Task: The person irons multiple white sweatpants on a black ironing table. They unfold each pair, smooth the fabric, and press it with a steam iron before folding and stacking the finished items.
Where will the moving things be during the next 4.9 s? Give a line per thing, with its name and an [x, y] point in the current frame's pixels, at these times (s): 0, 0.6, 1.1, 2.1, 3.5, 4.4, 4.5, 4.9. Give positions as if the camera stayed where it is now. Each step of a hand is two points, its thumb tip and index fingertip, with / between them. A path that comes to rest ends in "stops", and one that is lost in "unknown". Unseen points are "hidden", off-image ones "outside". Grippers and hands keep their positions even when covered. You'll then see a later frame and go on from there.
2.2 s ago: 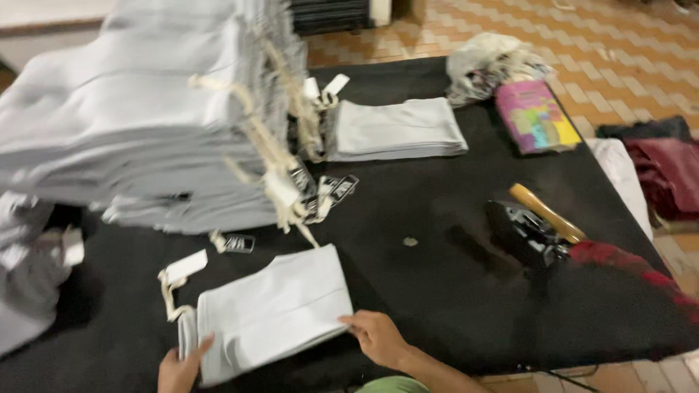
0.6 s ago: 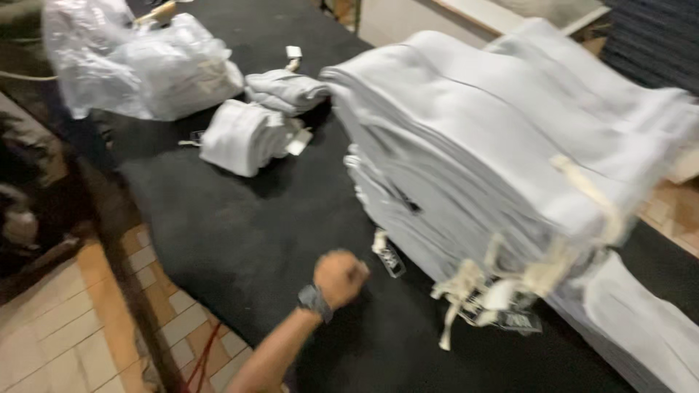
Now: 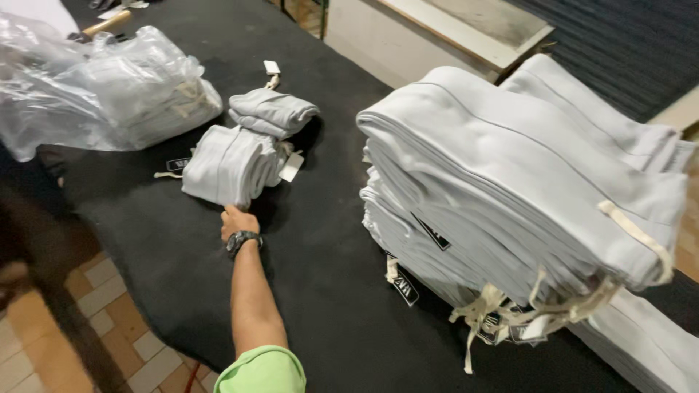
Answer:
light grey drawstring sweatpants: [218, 166] [358, 289] [343, 286] [382, 357] [442, 384] outside outside outside
left hand: [245, 202]/[230, 200] [405, 351]/[395, 344] [351, 279]/[334, 264] [359, 308]/[336, 295] [373, 383]/[370, 370] outside outside outside

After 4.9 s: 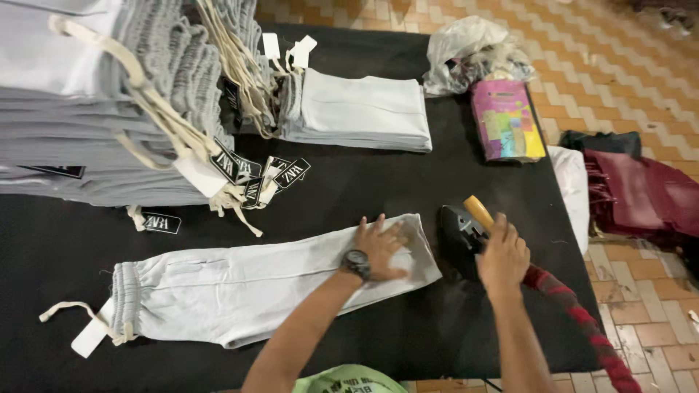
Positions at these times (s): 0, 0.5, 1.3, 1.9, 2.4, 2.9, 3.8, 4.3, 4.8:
light grey drawstring sweatpants: [273, 282] [272, 279] [277, 278] [263, 281] [283, 273] [277, 280] [281, 283] [270, 283] [300, 273]
black steam iron with wooden handle: [470, 238] [444, 258] [268, 263] [409, 253] [245, 338] [276, 287] [268, 267] [229, 286] [191, 305]
left hand: [405, 273]/[402, 234] [164, 259]/[149, 259] [141, 265]/[121, 264] [243, 328]/[235, 323] [157, 326]/[137, 326] [148, 311]/[115, 305] [198, 279]/[192, 276] [137, 285]/[128, 278] [140, 323]/[124, 325]
right hand: [483, 240]/[497, 217] [452, 251]/[468, 242] [266, 267]/[280, 243] [409, 251]/[424, 230] [254, 341]/[250, 320] [286, 280]/[287, 259] [273, 257]/[289, 245] [243, 291]/[242, 275] [192, 328]/[195, 294]

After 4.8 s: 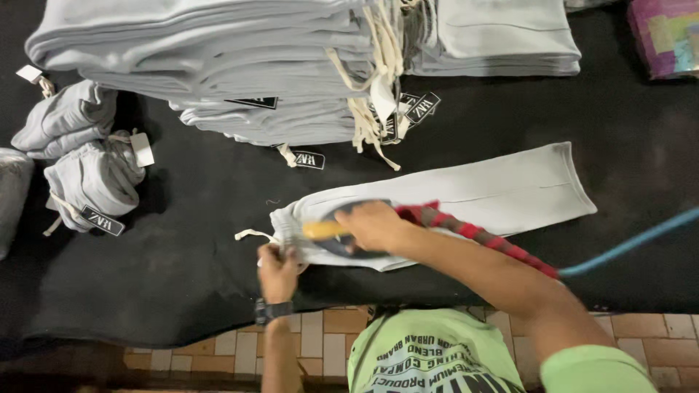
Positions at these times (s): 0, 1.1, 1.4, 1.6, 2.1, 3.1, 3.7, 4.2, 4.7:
light grey drawstring sweatpants: [431, 207] [408, 213] [355, 191] [373, 182] [400, 215] [398, 231] [420, 215] [416, 215] [401, 220]
black steam iron with wooden handle: [347, 230] [674, 150] [674, 150] [674, 150] [674, 150] [674, 150] [650, 145] [415, 198] [494, 187]
left hand: [296, 248]/[282, 249] [329, 209]/[335, 197] [258, 218]/[259, 215] [289, 237]/[289, 231] [402, 255]/[397, 246] [523, 232]/[518, 187] [382, 175]/[369, 177] [365, 171]/[362, 170] [286, 244]/[264, 240]
right hand: [349, 251]/[347, 222] [563, 155]/[550, 135] [572, 156]/[556, 150] [579, 178]/[561, 171] [547, 183]/[554, 177] [549, 225]/[564, 157] [648, 144]/[672, 145] [424, 191]/[427, 178] [514, 190]/[514, 180]

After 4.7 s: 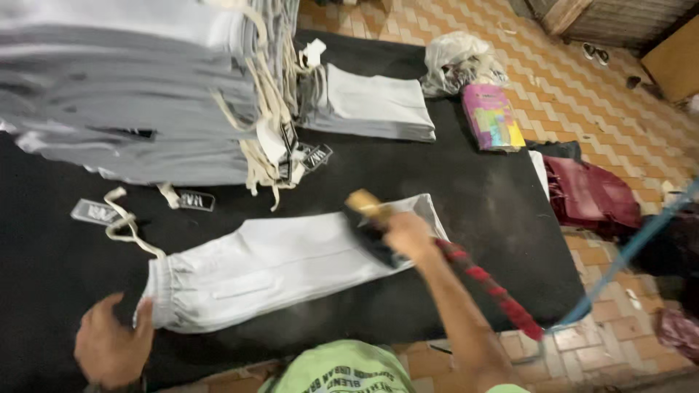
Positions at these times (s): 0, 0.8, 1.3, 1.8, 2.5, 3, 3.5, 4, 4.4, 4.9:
light grey drawstring sweatpants: [293, 264] [305, 253] [314, 254] [284, 265] [290, 254] [263, 247] [235, 268] [235, 275] [301, 284] [403, 71]
black steam iron with wooden handle: [374, 229] [333, 257] [207, 264] [386, 240] [477, 219] stops
left hand: [155, 297]/[126, 294] [146, 312]/[133, 312] [139, 314]/[136, 312] [137, 326]/[102, 329] [353, 308]/[335, 273] [277, 235]/[278, 224] [178, 300]/[179, 296] [202, 324]/[164, 329] [250, 291]/[235, 284] [358, 77]/[329, 63]
right hand: [390, 232]/[390, 223] [343, 252]/[346, 238] [209, 258]/[206, 244] [405, 240]/[404, 225] [430, 244]/[446, 237] [318, 276]/[339, 250] [279, 278]/[284, 241] [315, 296]/[310, 281] [392, 285]/[386, 275] [472, 122]/[469, 110]

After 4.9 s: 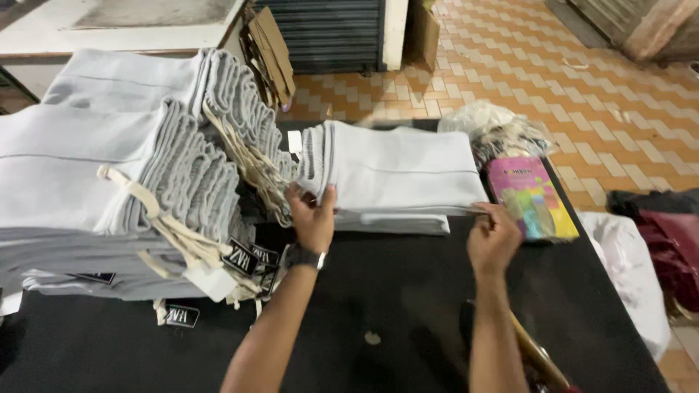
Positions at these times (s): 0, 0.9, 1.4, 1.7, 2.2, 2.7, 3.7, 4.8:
light grey drawstring sweatpants: [393, 169] [376, 189] stops
light grey drawstring sweatpants: outside outside outside outside [45, 341] [266, 372] [278, 368] [275, 368]
left hand: [331, 188]/[305, 175] [290, 345]/[297, 329] [140, 375]/[129, 370] outside [1, 360]/outside [145, 368]/[117, 370] outside outside
right hand: [484, 219]/[477, 206] [262, 326]/[264, 310] [235, 357]/[242, 340] unknown

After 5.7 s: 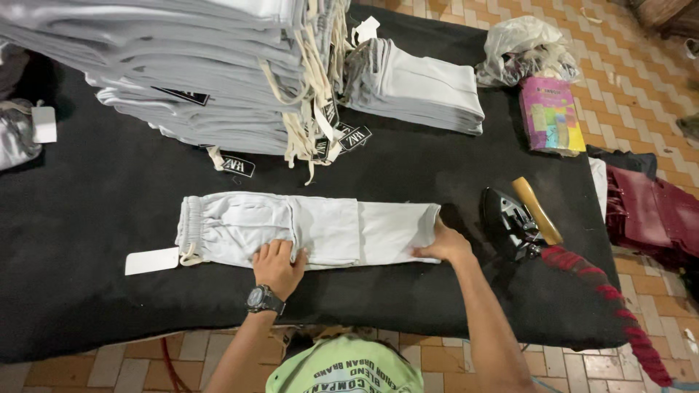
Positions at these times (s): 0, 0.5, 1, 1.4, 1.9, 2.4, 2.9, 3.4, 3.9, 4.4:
light grey drawstring sweatpants: [309, 231] [304, 231] [306, 235] [307, 234] [338, 219] [339, 236] stops
black steam iron with wooden handle: [517, 221] [517, 221] [517, 221] [517, 221] [517, 221] [517, 221] [517, 221] [507, 220] [479, 247] [388, 218]
left hand: [303, 250]/[293, 246] [386, 267]/[389, 248] [281, 275]/[274, 270] [281, 269]/[273, 268] [289, 265]/[294, 255] [392, 260]/[386, 226] [433, 265]/[433, 220] [452, 253]/[445, 212] [251, 208]/[233, 201] [238, 199]/[221, 202]
right hand: [415, 258]/[434, 209] [418, 240]/[423, 225] [418, 261]/[426, 262] [426, 249]/[441, 239] [457, 211]/[472, 209] [443, 234]/[446, 221] [438, 255]/[449, 210] [516, 235]/[539, 201] [486, 239]/[499, 227] [380, 219]/[400, 196]

